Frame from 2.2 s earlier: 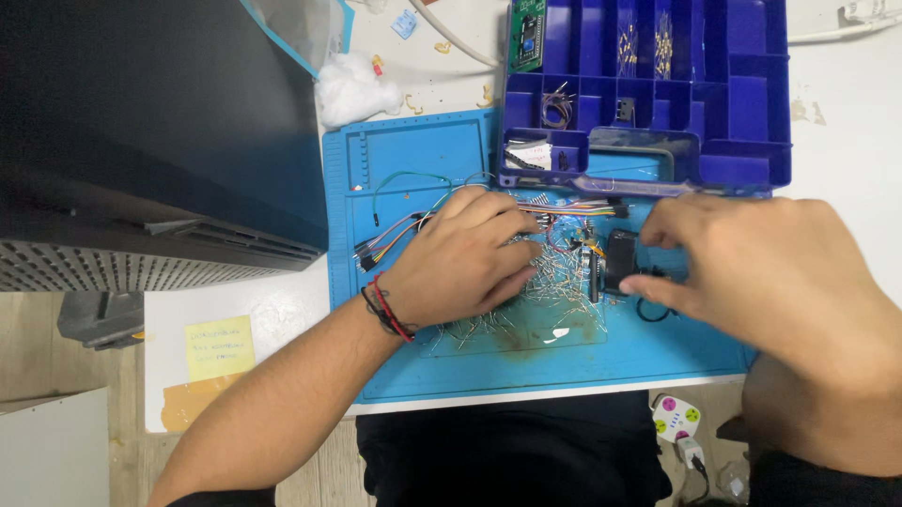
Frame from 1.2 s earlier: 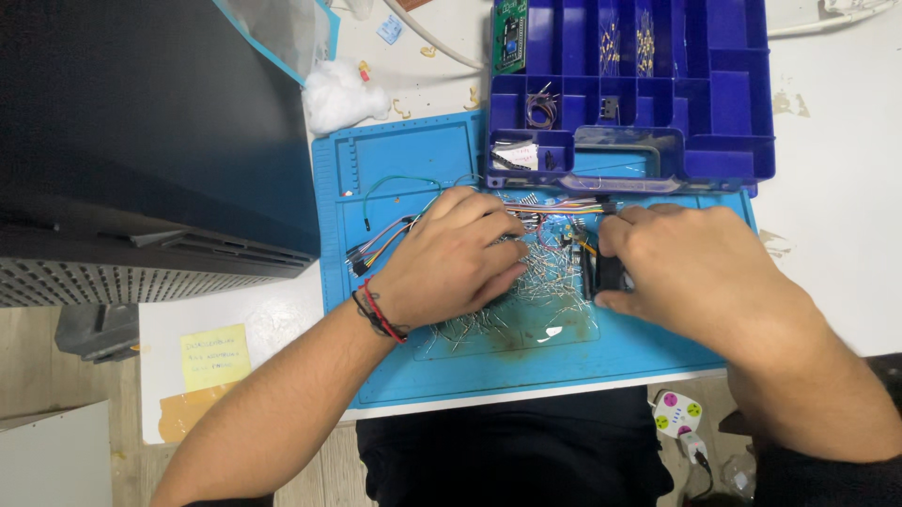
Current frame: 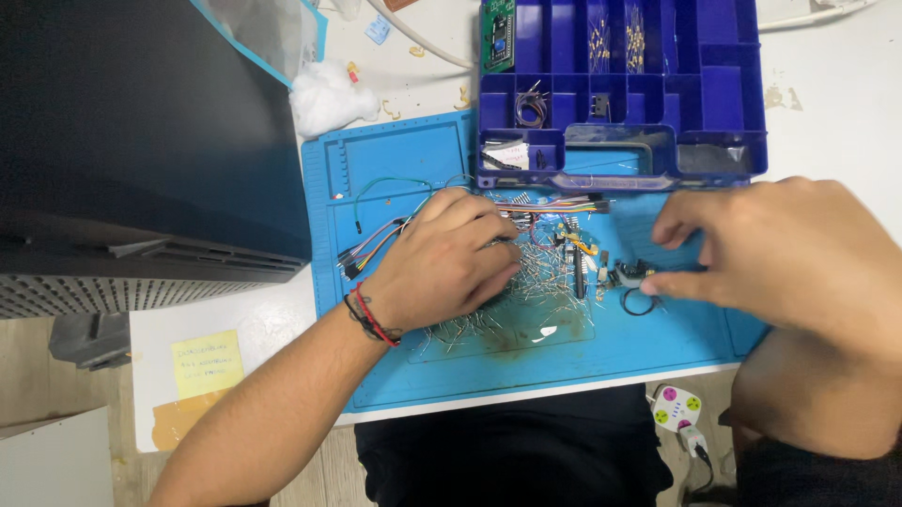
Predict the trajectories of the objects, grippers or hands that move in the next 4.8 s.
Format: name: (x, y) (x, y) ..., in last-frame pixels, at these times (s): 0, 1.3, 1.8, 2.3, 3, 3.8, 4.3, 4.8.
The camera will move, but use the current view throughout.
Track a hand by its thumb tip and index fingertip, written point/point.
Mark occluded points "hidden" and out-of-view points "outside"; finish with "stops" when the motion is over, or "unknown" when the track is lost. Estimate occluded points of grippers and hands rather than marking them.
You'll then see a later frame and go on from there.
motion sensor module with white dome: hidden (496, 226) (504, 100) (493, 111) (482, 117) stops
left hand: (523, 263)/(506, 260) (512, 235)/(493, 184) (465, 199)/(451, 166) (446, 190)/(444, 165) (508, 290)/(509, 260) (491, 221)/(494, 219) (494, 220)/(486, 190) (503, 230)/(497, 220)
right hand: (652, 288)/(674, 243) (510, 244)/(512, 207) (512, 122)/(526, 75) (505, 125)/(506, 84) (537, 189)/(542, 183) (519, 239)/(518, 201) (506, 213)/(501, 186) (514, 220)/(519, 216)

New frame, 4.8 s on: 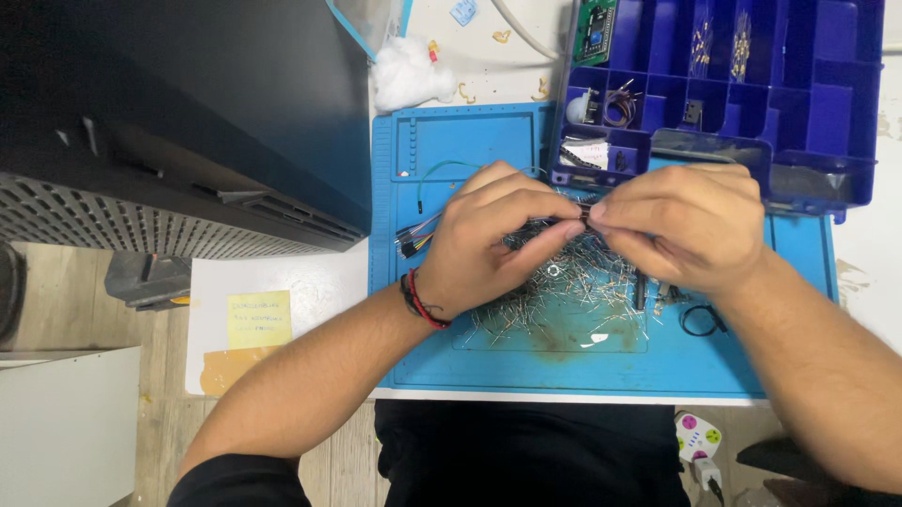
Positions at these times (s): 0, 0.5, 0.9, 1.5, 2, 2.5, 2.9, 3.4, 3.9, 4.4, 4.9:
left hand: (582, 227)/(578, 216) (571, 230)/(580, 222) (560, 222)/(581, 221) (558, 220)/(577, 220) (565, 215)/(569, 211) (568, 228)/(567, 226) (571, 230)/(579, 218) (569, 229)/(576, 220) (575, 232)/(579, 215) (563, 212)/(574, 219) (573, 219)/(575, 217)
right hand: (592, 219)/(598, 215) (582, 234)/(592, 225) (583, 234)/(593, 230) (589, 236)/(594, 229) (596, 216)/(614, 218) (581, 245)/(594, 224) (585, 233)/(599, 221) stops

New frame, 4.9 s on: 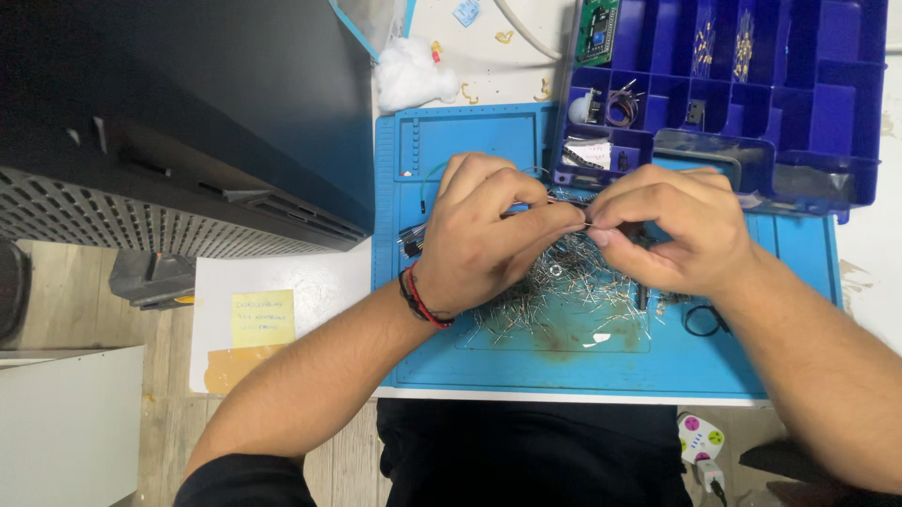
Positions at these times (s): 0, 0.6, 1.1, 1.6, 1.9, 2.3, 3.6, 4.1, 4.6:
left hand: (576, 218)/(578, 216) (577, 224)/(584, 217) (582, 233)/(587, 225) (586, 243)/(595, 235) (588, 240)/(589, 235) (587, 236)/(592, 231) (545, 183)/(545, 137) (542, 183)/(536, 137) (560, 247)/(556, 243)
right hand: (589, 227)/(600, 226) (588, 218)/(600, 222) (599, 218)/(595, 213) (598, 225)/(596, 224) (603, 220)/(602, 219) (603, 214)/(598, 210) (666, 145)/(681, 166) (742, 55)/(804, 12) (669, 136)/(660, 124)

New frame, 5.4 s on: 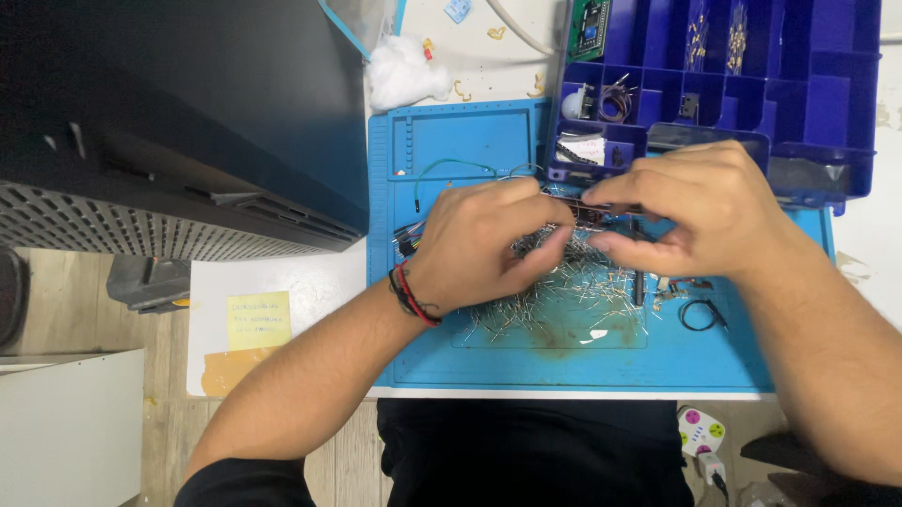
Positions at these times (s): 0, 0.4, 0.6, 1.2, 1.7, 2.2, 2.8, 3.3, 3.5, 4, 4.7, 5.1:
small resistor with thin leads: (578, 227) (579, 215) (581, 217) (583, 219) (581, 211) (583, 215) (586, 214) (577, 210) (599, 184) hidden hidden hidden
left hand: (561, 228)/(564, 230) (571, 218)/(571, 211) (569, 224)/(573, 213) (566, 217)/(574, 217) (560, 210)/(565, 207) (569, 221)/(567, 217) (571, 221)/(573, 213) (563, 210)/(569, 208) (573, 210)/(563, 150) (565, 218)/(572, 213) (590, 253)/(587, 247) (573, 214)/(573, 211)
right hand: (586, 236)/(593, 199) (576, 221)/(594, 210) (584, 219)/(594, 215) (581, 222)/(604, 219) (584, 211)/(596, 212) (589, 208)/(602, 214) (584, 222)/(592, 200) (595, 203)/(592, 203) (608, 183)/(619, 180) (739, 44)/outside (605, 212)/(603, 185) (582, 218)/(590, 201)

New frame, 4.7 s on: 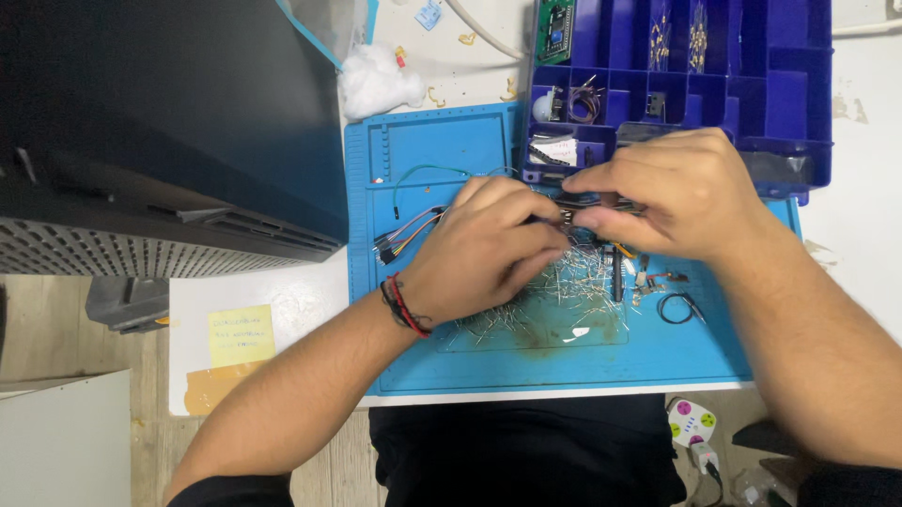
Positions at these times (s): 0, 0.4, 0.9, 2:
left hand: (563, 253)/(561, 247) (544, 215)/(544, 212) (538, 221)/(540, 223) (543, 218)/(547, 195)
right hand: (576, 212)/(573, 185) (554, 218)/(560, 202) (568, 203)/(572, 199) (551, 214)/(564, 197)

